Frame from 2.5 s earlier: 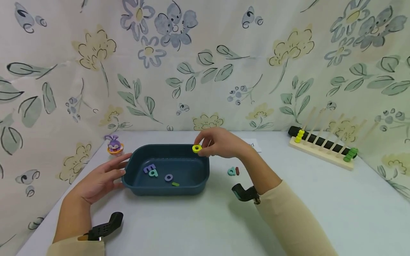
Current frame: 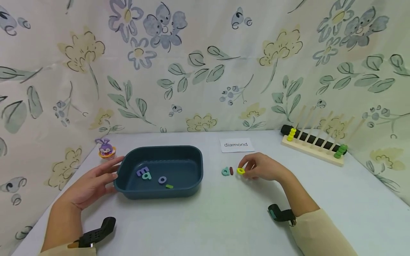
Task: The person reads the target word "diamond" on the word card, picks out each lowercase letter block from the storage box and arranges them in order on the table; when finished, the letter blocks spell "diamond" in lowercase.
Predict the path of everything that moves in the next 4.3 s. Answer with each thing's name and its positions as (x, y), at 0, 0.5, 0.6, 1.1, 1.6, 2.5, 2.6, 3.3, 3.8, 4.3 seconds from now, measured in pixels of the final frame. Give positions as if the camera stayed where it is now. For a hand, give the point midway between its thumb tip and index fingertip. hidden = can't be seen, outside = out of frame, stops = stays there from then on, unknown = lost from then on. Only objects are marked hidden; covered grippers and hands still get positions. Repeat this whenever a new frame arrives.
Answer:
right hand: (241, 173) (239, 174) (239, 174) (238, 173) (238, 168) (223, 147) (221, 147) (194, 147) (181, 147) (169, 151)

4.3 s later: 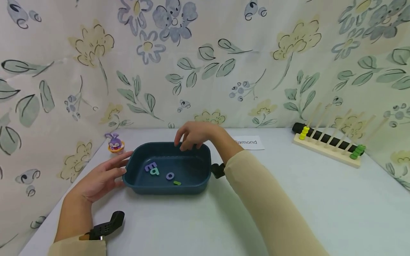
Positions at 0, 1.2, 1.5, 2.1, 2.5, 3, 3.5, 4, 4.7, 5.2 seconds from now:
purple letter m block: (151, 166) (151, 166) (151, 166) (155, 166) (156, 168) (158, 169) (158, 165) (158, 160) (166, 151) (175, 147)
right hand: (177, 148) (156, 163) (155, 165) (158, 167) (158, 170) (160, 171) (160, 167) (159, 159) (165, 150) (169, 146)

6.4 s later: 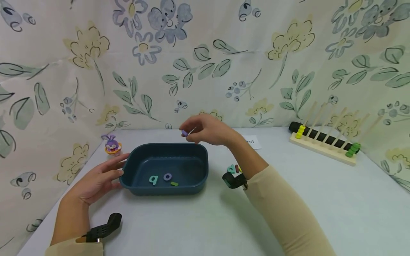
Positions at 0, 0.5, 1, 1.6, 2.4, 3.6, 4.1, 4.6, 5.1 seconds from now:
purple letter m block: (184, 133) (193, 133) (209, 136) (231, 142) (254, 158) (252, 169) stops
right hand: (182, 134) (192, 136) (206, 139) (229, 145) (252, 162) (251, 170) (252, 169) (247, 155) (232, 146)

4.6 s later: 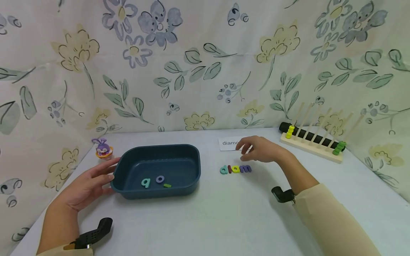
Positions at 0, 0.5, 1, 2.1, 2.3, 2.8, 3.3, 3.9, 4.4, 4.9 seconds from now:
right hand: (239, 155) (224, 147) (206, 140) (166, 149) (162, 154) (158, 165) (155, 171) (156, 181) stops

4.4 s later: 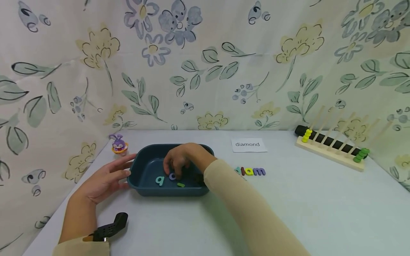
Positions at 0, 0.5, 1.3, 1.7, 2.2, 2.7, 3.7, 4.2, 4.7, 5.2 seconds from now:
purple letter o block: (173, 176) (172, 175) (171, 167) (171, 157) (178, 152) (198, 152) (241, 156) (258, 162) (269, 167) (271, 172)
right hand: (171, 178) (171, 177) (171, 169) (172, 159) (178, 154) (199, 153) (241, 159) (260, 164) (270, 169) (273, 173)

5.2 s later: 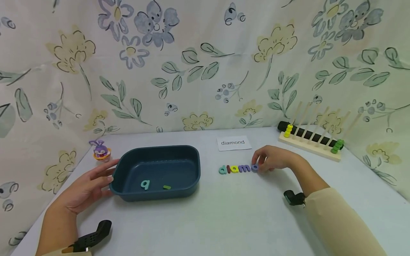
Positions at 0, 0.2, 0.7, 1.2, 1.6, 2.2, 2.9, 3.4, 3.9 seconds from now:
right hand: (256, 169) (255, 169) (255, 169) (254, 160) (241, 153) (208, 147) (185, 151) (169, 155) (158, 162)

